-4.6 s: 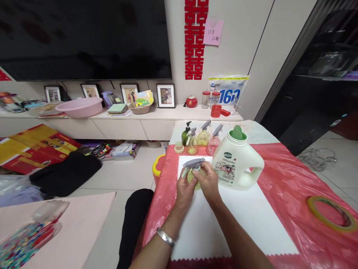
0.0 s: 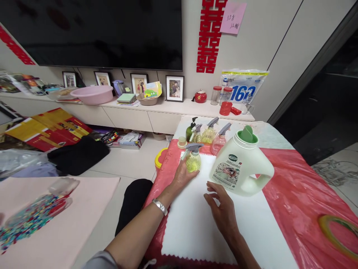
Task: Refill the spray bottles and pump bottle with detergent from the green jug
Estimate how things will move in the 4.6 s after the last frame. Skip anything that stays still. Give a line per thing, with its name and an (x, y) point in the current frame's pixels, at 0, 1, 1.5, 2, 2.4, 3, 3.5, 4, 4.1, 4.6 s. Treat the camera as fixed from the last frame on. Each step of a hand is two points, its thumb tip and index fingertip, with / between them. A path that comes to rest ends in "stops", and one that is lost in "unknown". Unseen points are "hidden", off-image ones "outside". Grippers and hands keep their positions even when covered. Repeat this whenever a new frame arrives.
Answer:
left hand: (198, 171)/(193, 155) (182, 192)/(184, 192) (181, 194)/(181, 212) (176, 191)/(176, 216) (173, 193)/(173, 213) (174, 197)/(176, 219) (175, 197)/(177, 220) stops
right hand: (208, 194)/(207, 184) (195, 199)/(195, 213) (196, 197)/(199, 216) (197, 197)/(200, 215) (205, 195)/(205, 218) (206, 197)/(207, 219) stops

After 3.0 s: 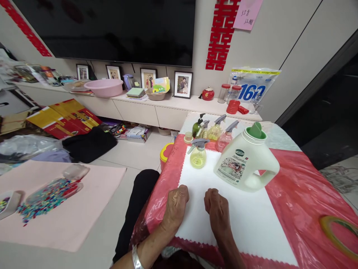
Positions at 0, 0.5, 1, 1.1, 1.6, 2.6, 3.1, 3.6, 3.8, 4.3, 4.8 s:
yellow translucent spray bottle: (198, 158) (198, 158) (198, 158) (198, 158) (198, 158) (198, 158) (198, 161) (196, 171) (195, 175) stops
grey and pale green trigger spray head: (199, 143) (199, 143) (199, 143) (199, 143) (199, 143) (199, 143) (201, 147) (198, 161) (199, 163) stops
left hand: (182, 184)/(182, 205) (182, 184)/(183, 206) (182, 184)/(184, 205) (183, 184)/(184, 206) (183, 185)/(185, 207) (200, 175)/(189, 156) (204, 159)/(204, 155) unknown
right hand: (212, 188)/(211, 208) (212, 187)/(212, 207) (210, 187)/(210, 207) (210, 187)/(210, 206) (209, 188)/(209, 207) (205, 165)/(206, 164) (197, 153)/(204, 151) (196, 167)/(194, 160) (196, 167)/(195, 158) stops

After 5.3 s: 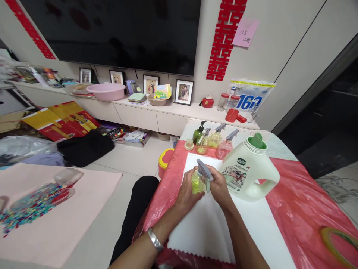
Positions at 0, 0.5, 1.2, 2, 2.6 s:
grey and pale green trigger spray head: (205, 170) (204, 170) (255, 154) (186, 177) (173, 172)
left hand: (202, 192)/(195, 169) (201, 192)/(195, 170) (207, 199)/(194, 167) (192, 181)/(193, 180) (175, 171)/(180, 173)
right hand: (201, 176)/(199, 166) (200, 176)/(199, 165) (236, 155)/(237, 140) (220, 181)/(217, 174) (262, 179)/(263, 171)

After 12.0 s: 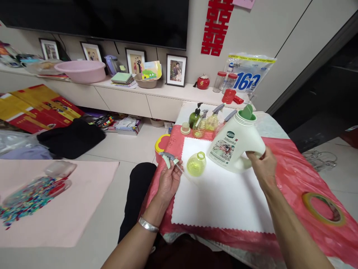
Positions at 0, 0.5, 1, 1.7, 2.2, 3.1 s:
grey and pale green trigger spray head: (169, 159) (155, 142) (196, 140) (200, 151) (199, 154) (200, 155)
left hand: (174, 160)/(174, 161) (167, 140)/(164, 136) (202, 146)/(197, 138) (200, 155)/(201, 148) (200, 157)/(202, 149) (197, 160)/(197, 151)
right hand: (247, 151)/(254, 146) (261, 178)/(269, 170) (252, 190)/(254, 181) (212, 159)/(208, 155) (205, 158)/(201, 153) (201, 158)/(201, 157)

